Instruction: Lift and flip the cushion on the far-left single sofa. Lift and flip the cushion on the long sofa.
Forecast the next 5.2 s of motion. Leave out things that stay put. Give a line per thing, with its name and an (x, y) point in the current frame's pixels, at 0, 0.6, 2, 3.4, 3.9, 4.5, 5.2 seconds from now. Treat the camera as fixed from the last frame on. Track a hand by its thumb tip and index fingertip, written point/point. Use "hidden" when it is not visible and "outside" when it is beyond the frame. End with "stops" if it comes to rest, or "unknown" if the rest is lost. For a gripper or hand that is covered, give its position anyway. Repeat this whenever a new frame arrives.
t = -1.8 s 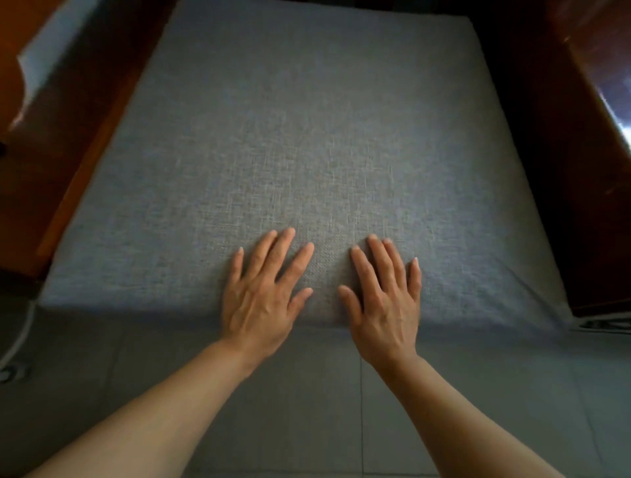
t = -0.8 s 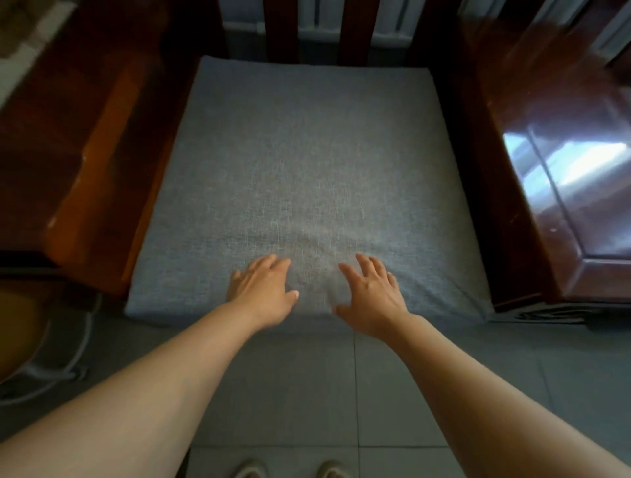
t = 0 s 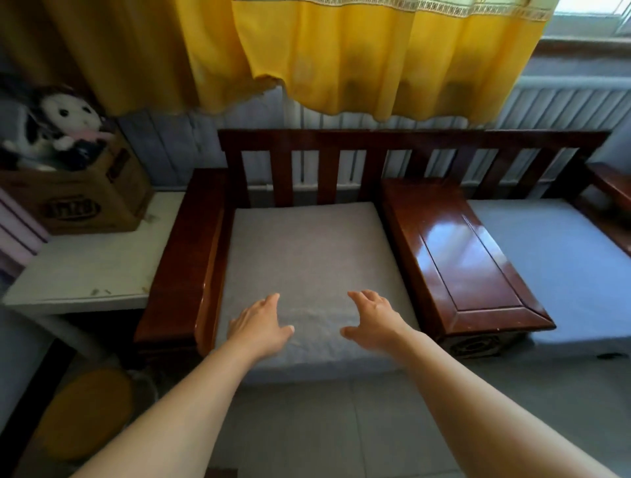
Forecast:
left hand: (294, 322)/(275, 287) (287, 360)/(253, 322) unknown
right hand: (338, 327)/(349, 287) (356, 352)/(358, 302) unknown

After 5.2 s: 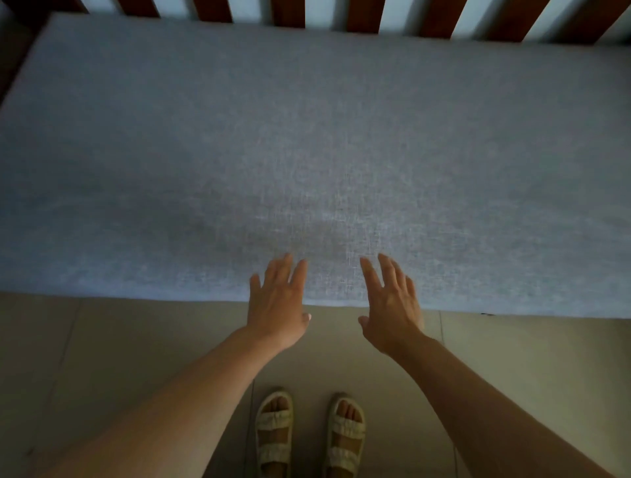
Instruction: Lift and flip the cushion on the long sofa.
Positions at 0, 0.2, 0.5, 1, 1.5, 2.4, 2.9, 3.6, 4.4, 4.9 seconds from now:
long grey sofa cushion: (330, 163) (330, 163) (335, 159) (337, 159) (339, 157) (334, 199) (318, 202) (342, 224) stops
left hand: (311, 307)/(305, 251) (315, 307)/(321, 252) (311, 272)/(321, 254) (308, 283)/(313, 291) (306, 299)/(312, 300) (305, 370)/(313, 368) (297, 368)/(312, 334) (198, 277)/(211, 239) outside/(6, 143) (17, 116)/(25, 93)
right hand: (360, 311)/(367, 248) (351, 310)/(347, 248) (355, 282)/(349, 250) (358, 283)/(350, 291) (365, 312)/(353, 306) (359, 379)/(347, 367) (333, 377)/(330, 338) (245, 280)/(240, 227) (53, 174)/(66, 129) (65, 132)/(66, 94)

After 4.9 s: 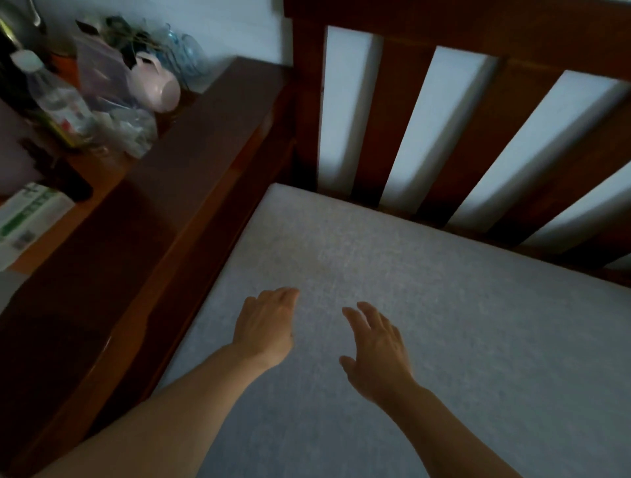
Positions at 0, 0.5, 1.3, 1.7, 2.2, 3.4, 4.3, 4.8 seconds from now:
left hand: (288, 313)/(298, 280) (296, 239)/(289, 213) (530, 279)/(523, 245) (556, 364)/(549, 321) (347, 373)/(329, 332) outside/(167, 449) outside outside
right hand: (337, 348)/(345, 296) (309, 243)/(324, 215) (604, 287)/(630, 267) outside (374, 392)/(396, 353) outside/(216, 444) outside outside

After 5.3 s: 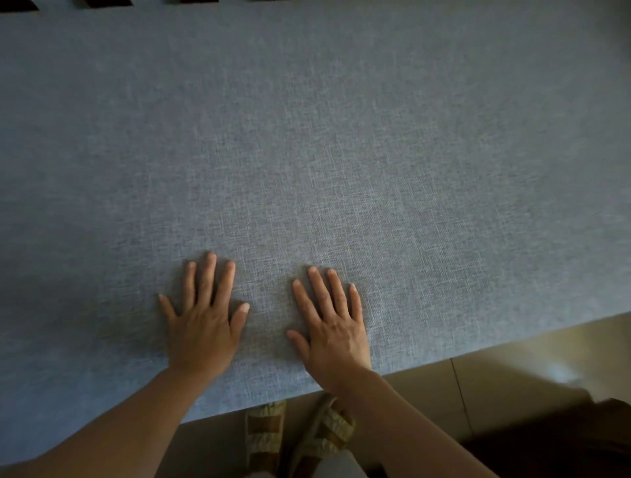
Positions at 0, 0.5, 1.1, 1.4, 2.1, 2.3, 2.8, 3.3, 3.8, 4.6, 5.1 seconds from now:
left hand: (248, 299)/(230, 267) (290, 275)/(257, 245) (509, 188)/(494, 151) (491, 99)/(473, 65) outside (328, 23)/(305, 9) outside (499, 8)/outside outside (575, 175)/(547, 151) outside/(628, 199)
right hand: (290, 326)/(301, 280) (328, 314)/(324, 281) (565, 160)/(584, 128) (570, 65)/(579, 35) outside (345, 16)/outside outside (517, 14)/outside outside (601, 166)/(595, 138) outside

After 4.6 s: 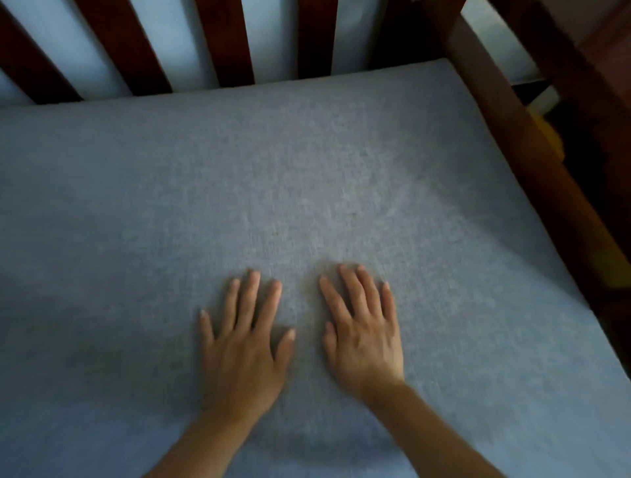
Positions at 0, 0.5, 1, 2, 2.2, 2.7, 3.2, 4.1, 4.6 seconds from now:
long grey sofa cushion: (168, 296) (168, 296) (168, 296) (168, 296) (168, 296) (168, 296) (168, 296) (168, 296) outside
left hand: (292, 334)/(276, 290) (381, 437)/(360, 374) (508, 439)/(483, 376) (512, 382)/(489, 312) (508, 384)/(480, 320) (537, 404)/(514, 358) (568, 441)/(531, 408) (585, 454)/(549, 423) (612, 470)/(575, 439)
right hand: (325, 321)/(327, 275) (413, 400)/(427, 341) (548, 420)/(554, 364) (528, 396)/(509, 299) (536, 392)/(501, 299) (551, 376)/(519, 315) (595, 430)/(550, 373) (606, 439)/(566, 384) outside/(603, 436)

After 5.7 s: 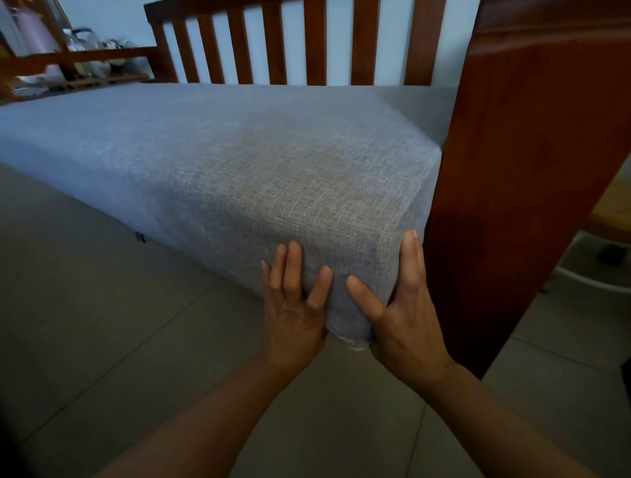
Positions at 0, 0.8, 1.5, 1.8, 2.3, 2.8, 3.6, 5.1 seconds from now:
long grey sofa cushion: (187, 153) (193, 141) (198, 99) (206, 56) outside outside outside outside
left hand: (332, 290)/(326, 261) (324, 228)/(315, 178) (359, 50)/outside outside outside outside outside outside
right hand: (344, 302)/(352, 265) (333, 255)/(358, 167) (357, 49)/outside outside outside outside outside outside

